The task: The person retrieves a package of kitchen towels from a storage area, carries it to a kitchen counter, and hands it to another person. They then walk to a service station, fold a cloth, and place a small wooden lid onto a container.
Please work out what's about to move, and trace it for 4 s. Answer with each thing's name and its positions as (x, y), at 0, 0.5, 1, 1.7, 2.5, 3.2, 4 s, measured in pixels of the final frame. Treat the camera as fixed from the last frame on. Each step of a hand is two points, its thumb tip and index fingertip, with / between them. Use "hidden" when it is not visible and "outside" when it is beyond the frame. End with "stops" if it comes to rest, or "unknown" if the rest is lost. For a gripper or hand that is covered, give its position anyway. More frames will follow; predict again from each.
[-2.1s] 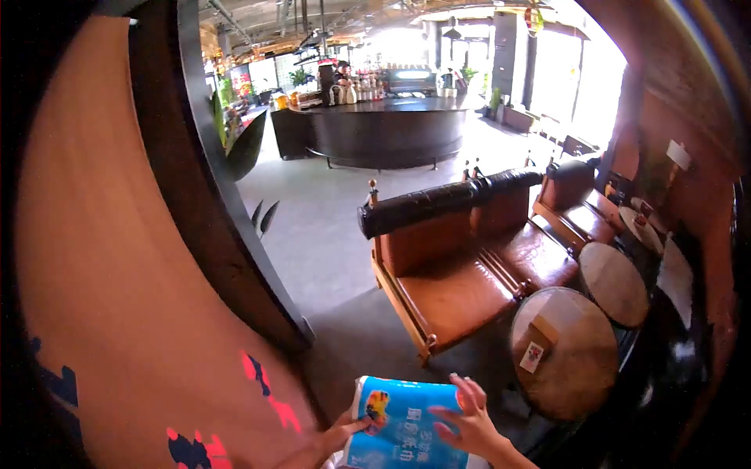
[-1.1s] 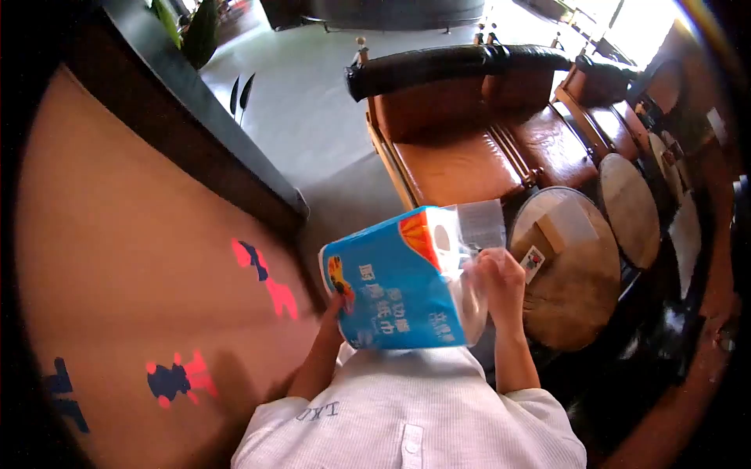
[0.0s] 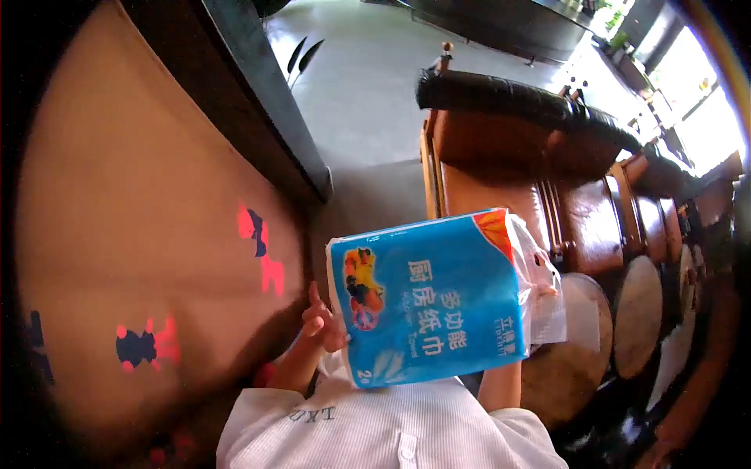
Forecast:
blue pack of kitchen towels: (434, 298) (127, 210) (45, 210) (58, 152) (86, 87) (97, 61) (116, 35)
left hand: (333, 315)/(336, 292) (141, 221)/(137, 201) (78, 209)/(83, 206) (76, 151)/(80, 150) (84, 97)/(88, 96) (97, 62)/(100, 61) (112, 40)/(115, 39)
right hand: (522, 287)/(534, 253) (103, 200)/(134, 171) (43, 224)/(43, 214) (58, 154)/(58, 146) (84, 82)/(88, 71) (98, 54)/(101, 54) (118, 27)/(122, 27)

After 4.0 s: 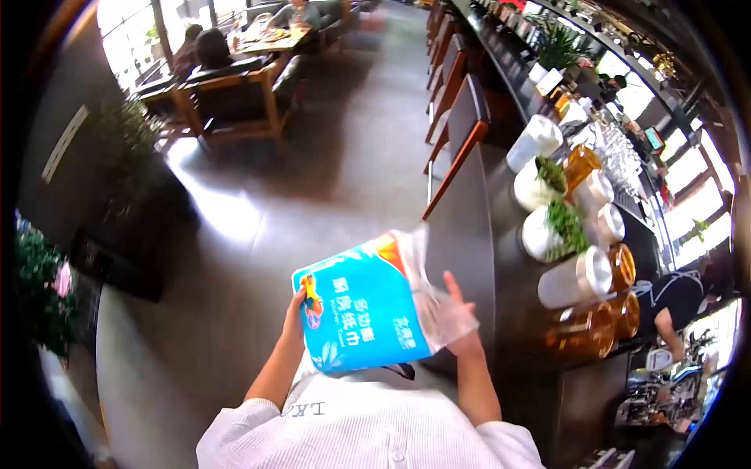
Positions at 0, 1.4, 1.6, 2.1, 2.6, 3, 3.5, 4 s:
blue pack of kitchen towels: (370, 303) (388, 19) (389, 18) outside outside stops
left hand: (302, 288)/(321, 287) (367, 13)/(375, 21) (375, 11)/(381, 18) outside outside outside outside outside
right hand: (467, 307)/(448, 275) (400, 15)/(406, 24) (406, 17)/(406, 24) outside/(392, 0) outside outside outside outside

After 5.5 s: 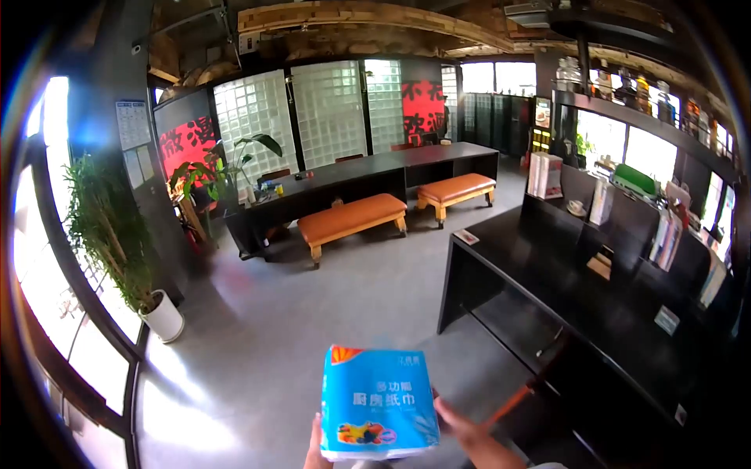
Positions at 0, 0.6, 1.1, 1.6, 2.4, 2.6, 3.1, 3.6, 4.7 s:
blue pack of kitchen towels: (377, 401) (372, 235) (396, 171) (430, 150) (462, 152) (473, 147) (502, 145) (509, 136) (488, 129)
left hand: (315, 409)/(339, 403) (348, 229)/(356, 243) (378, 165)/(382, 169) (401, 141)/(410, 145) (457, 150)/(456, 154) (468, 142)/(468, 149) (494, 136)/(496, 145) (502, 132)/(503, 138) (485, 127)/(483, 131)
right hand: (441, 395)/(422, 382) (399, 235)/(389, 247) (420, 171)/(420, 174) (443, 149)/(443, 151) (474, 147)/(468, 149) (484, 145)/(478, 149) (508, 146)/(507, 152) (516, 134)/(516, 138) (492, 127)/(492, 129)

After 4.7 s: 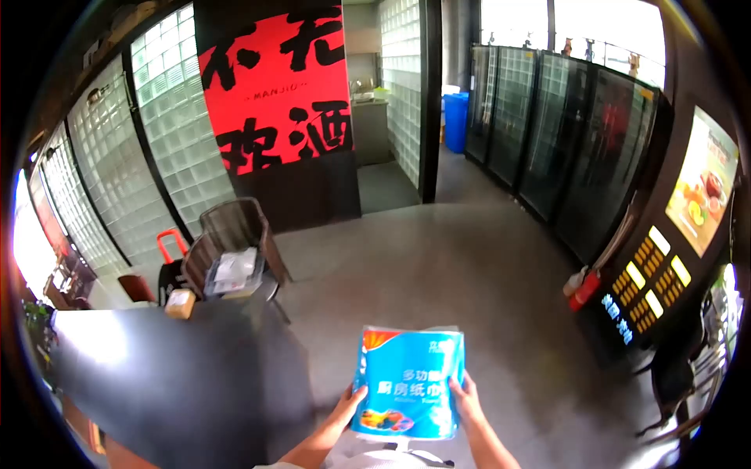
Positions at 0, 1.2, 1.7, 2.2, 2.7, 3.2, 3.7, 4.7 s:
blue pack of kitchen towels: (408, 383) (422, 146) (411, 121) (369, 106) (352, 99) (331, 97) (315, 94) hidden
left hand: (369, 385)/(367, 380) (406, 139)/(403, 148) (400, 117)/(399, 123) (362, 103)/(355, 109) (344, 98)/(340, 104) (325, 97)/(321, 104) (309, 94)/(305, 100) (340, 97)/(336, 101)
right hand: (450, 378)/(450, 369) (438, 148)/(438, 151) (422, 119)/(422, 124) (378, 106)/(377, 107) (359, 96)/(361, 100) (337, 92)/(336, 96) (320, 89)/(319, 91) (325, 110)/(322, 112)

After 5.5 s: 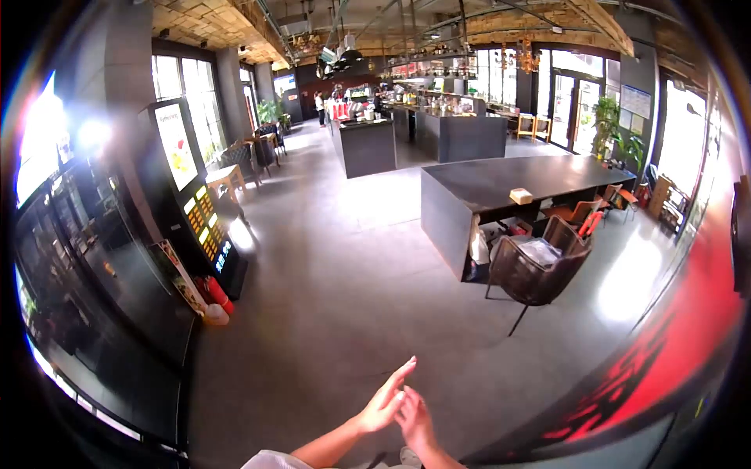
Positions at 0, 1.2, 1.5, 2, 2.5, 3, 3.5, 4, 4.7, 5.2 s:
left hand: (406, 395)/(410, 365) (334, 191)/(336, 185) (315, 149)/(321, 149) (306, 118)/(311, 113) (326, 106)/(328, 103) (353, 125)/(355, 126) (368, 123)/(369, 124) (371, 120)/(371, 121) stops
right hand: (423, 399)/(407, 389) (341, 177)/(343, 181) (336, 164)/(338, 166) (348, 155)/(348, 155) (356, 136)/(356, 136) (362, 131)/(361, 132) (377, 128)/(376, 129) (374, 120)/(374, 121) (383, 118)/(383, 117) (380, 117)/(380, 117)

